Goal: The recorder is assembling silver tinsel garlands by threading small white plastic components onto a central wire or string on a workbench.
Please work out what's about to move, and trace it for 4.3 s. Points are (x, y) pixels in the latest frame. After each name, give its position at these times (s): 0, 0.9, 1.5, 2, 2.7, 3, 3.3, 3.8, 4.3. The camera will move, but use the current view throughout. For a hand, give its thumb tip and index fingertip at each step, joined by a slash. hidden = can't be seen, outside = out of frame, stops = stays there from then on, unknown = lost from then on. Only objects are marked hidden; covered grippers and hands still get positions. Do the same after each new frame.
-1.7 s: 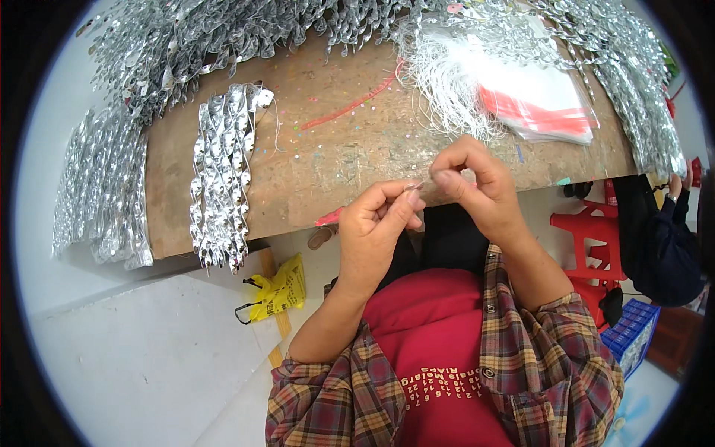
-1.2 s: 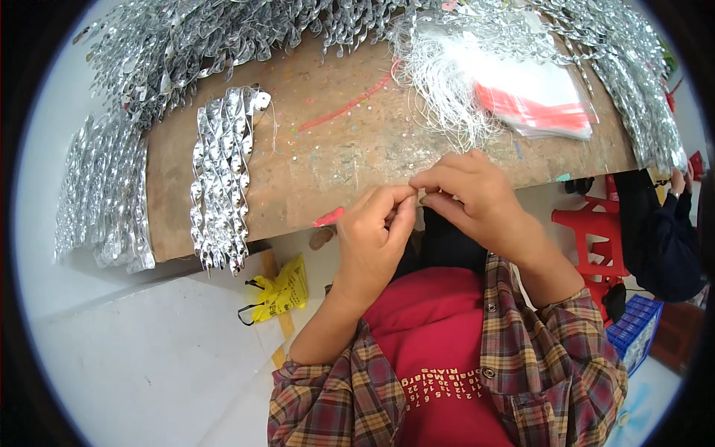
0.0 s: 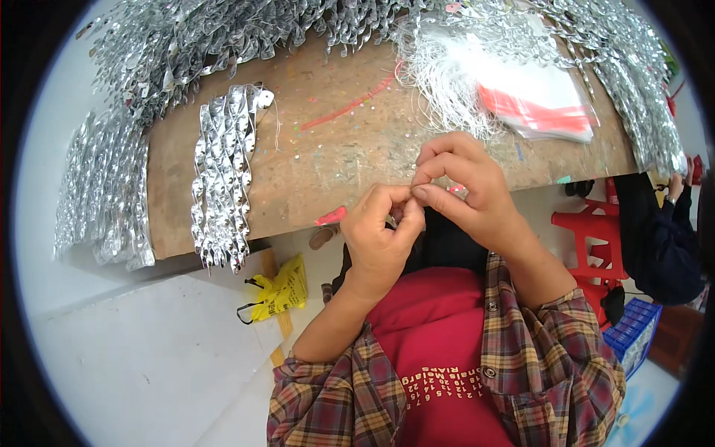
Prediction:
twisted silver strip: (403, 229) (397, 238) hidden hidden (203, 153) hidden hidden hidden hidden
twisted silver strip: hidden hidden hidden hidden hidden hidden (434, 1) (441, 64) (311, 260)
thin white string: (418, 190) (419, 194) (445, 188) (452, 191) hidden hidden hidden hidden hidden
left hand: (410, 201)/(408, 194) (407, 192)/(408, 191) (426, 212)/(432, 200) (431, 229)/(445, 206) (209, 138)/(201, 128) (223, 140)/(208, 124) (298, 176)/(292, 151) (371, 191)/(371, 164) (327, 201)/(305, 149)
right hand: (426, 190)/(426, 179) (431, 197)/(430, 191) (461, 160)/(458, 162) (484, 153)/(477, 149) (507, 50)/(505, 43) (434, 25)/(426, 5) (435, 13)/outside (457, 83)/(453, 79) (484, 136)/(484, 130)

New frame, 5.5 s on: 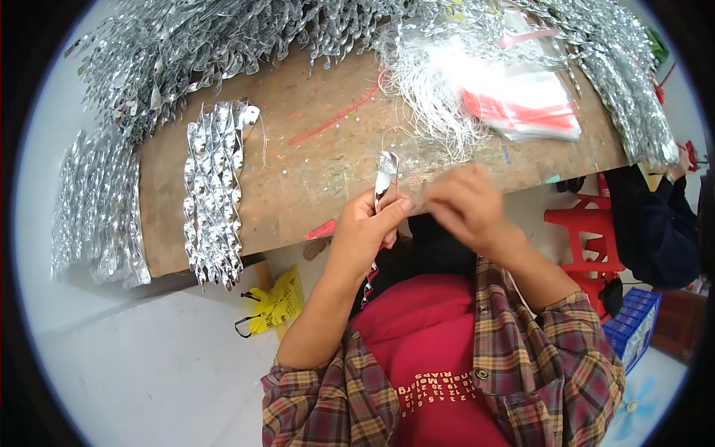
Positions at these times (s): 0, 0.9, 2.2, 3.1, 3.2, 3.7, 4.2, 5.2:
twisted silver strip: (382, 188) (330, 175) (379, 178) (393, 188) (400, 187) (399, 200) (405, 222) (357, 245)
thin white string: (418, 203) (382, 157) (407, 178) (413, 187) (416, 189) (411, 182) (418, 170) (400, 192)
left hand: (406, 201)/(402, 206) (333, 188)/(349, 192) (384, 203)/(381, 180) (395, 215)/(388, 183) (402, 217)/(395, 184) (392, 178)/(401, 175) (416, 175)/(410, 165) (369, 256)/(369, 220)
right hand: (438, 201)/(436, 195) (397, 210)/(394, 203) (419, 188)/(418, 189) (415, 185)/(414, 187) (418, 177)/(417, 176) (422, 186)/(419, 182) (426, 173)/(415, 176) (441, 148)/(432, 151)

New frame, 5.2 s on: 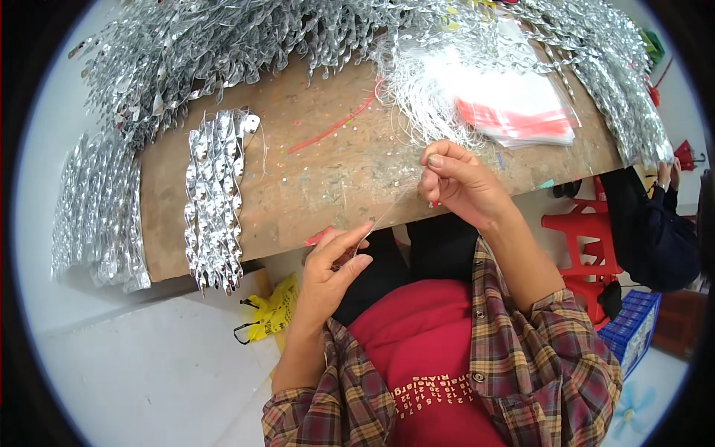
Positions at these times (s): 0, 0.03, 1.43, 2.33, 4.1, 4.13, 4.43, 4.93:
twisted silver strip: (355, 250) (355, 251) hidden hidden hidden hidden hidden (435, 242)
thin white string: (397, 199) (396, 199) (403, 211) (404, 208) (415, 203) (414, 203) (406, 209) (445, 189)
left hand: (367, 262)/(366, 226) (367, 262)/(367, 227) (395, 224)/(394, 219) (392, 216)/(395, 210) (401, 223)/(403, 214) (401, 223)/(403, 215) (388, 216)/(393, 212) (433, 260)/(442, 217)
right hand: (436, 156)/(427, 159) (436, 156)/(427, 159) (417, 212)/(413, 205) (417, 209)/(415, 203) (431, 191)/(430, 188) (432, 189)/(432, 186) (418, 215)/(406, 194) (441, 152)/(444, 151)

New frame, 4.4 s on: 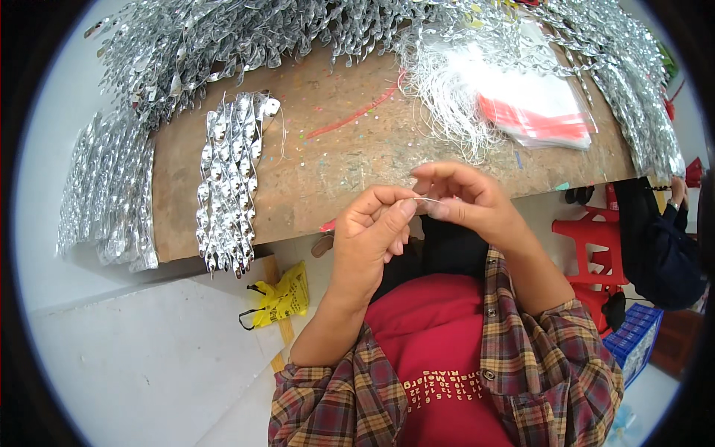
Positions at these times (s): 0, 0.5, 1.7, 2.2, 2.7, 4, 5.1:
twisted silver strip: hidden (452, 234) (214, 132) hidden hidden hidden hidden
twisted silver strip: hidden hidden (415, 43) (399, 118) (342, 190) (389, 175) (415, 175)
thin white string: (426, 199) (465, 182) hidden hidden hidden hidden hidden
thin white string: hidden hidden hidden hidden hidden (399, 183) (435, 166)
left hand: (407, 204)/(412, 201) (450, 251)/(460, 209) (207, 119)/(192, 112) (356, 141)/(361, 135) (361, 151)/(359, 139) (412, 193)/(413, 193) (406, 191)/(422, 166)
right hand: (436, 206)/(425, 184) (462, 145)/(464, 144) (438, 65)/(429, 55) (408, 181)/(395, 174) (423, 172)/(421, 164) (439, 167)/(434, 149) (453, 169)/(453, 169)

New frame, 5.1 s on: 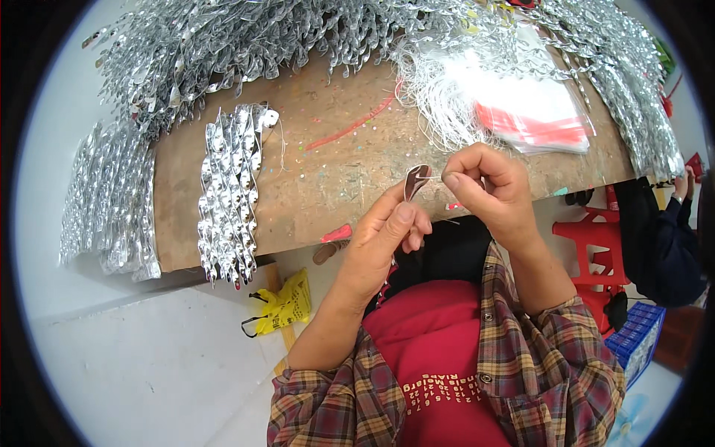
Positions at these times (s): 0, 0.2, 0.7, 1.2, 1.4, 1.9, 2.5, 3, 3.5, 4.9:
twisted silver strip: (413, 187) (412, 186) (424, 192) (426, 199) (427, 198) (442, 216) (450, 270) (468, 269) (479, 285) (442, 221)
thin white string: (433, 178) (431, 178) (435, 182) (434, 184) (439, 187) (450, 206) (468, 265) (475, 259) (487, 277) (468, 238)
left hand: (405, 204)/(421, 177) (404, 205)/(419, 177) (420, 213)/(421, 179) (424, 223)/(430, 198) (422, 224)/(430, 199) (442, 241)/(442, 205) (456, 256)/(461, 233) (467, 265)/(467, 257) (473, 293)/(478, 275) (450, 232)/(452, 196)
right hand: (451, 181)/(451, 181) (450, 181)/(451, 181) (445, 184)/(447, 182) (444, 189)/(440, 181) (450, 193)/(450, 188) (464, 209)/(466, 208) (481, 243)/(482, 236) (481, 256)/(481, 247) (489, 271)/(486, 260) (483, 182)/(469, 191)

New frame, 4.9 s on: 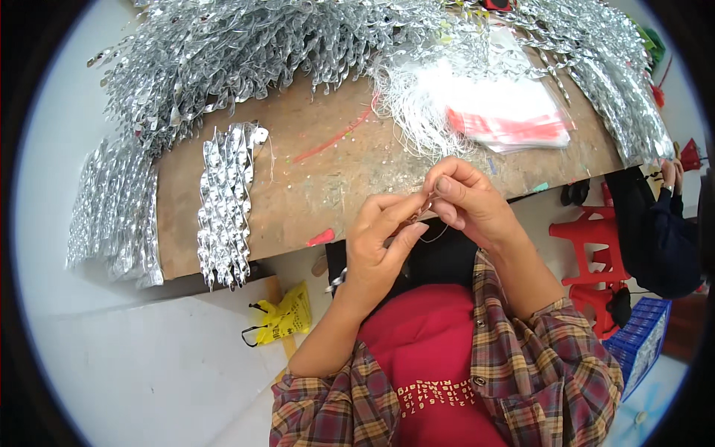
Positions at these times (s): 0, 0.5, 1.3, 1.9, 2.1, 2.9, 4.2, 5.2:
twisted silver strip: (411, 219) (386, 236) (404, 248) (334, 269) (336, 251) (331, 247) hidden hidden
thin white string: (436, 232) (419, 198) (419, 206) (412, 197) (413, 204) (407, 197) (413, 209) (407, 211)
left hand: (420, 229)/(419, 195) (395, 247)/(395, 215) (414, 224)/(421, 212) (403, 213)/(404, 212) (406, 211)/(408, 207) (396, 204)/(401, 194) (398, 209)/(402, 208) (393, 220)/(398, 214)
right hand: (444, 179)/(433, 188) (454, 155)/(443, 163) (428, 186)/(422, 192) (439, 181)/(433, 164) (425, 203)/(420, 195) (416, 199)/(414, 197) (418, 206)/(415, 197) (423, 180)/(417, 182)

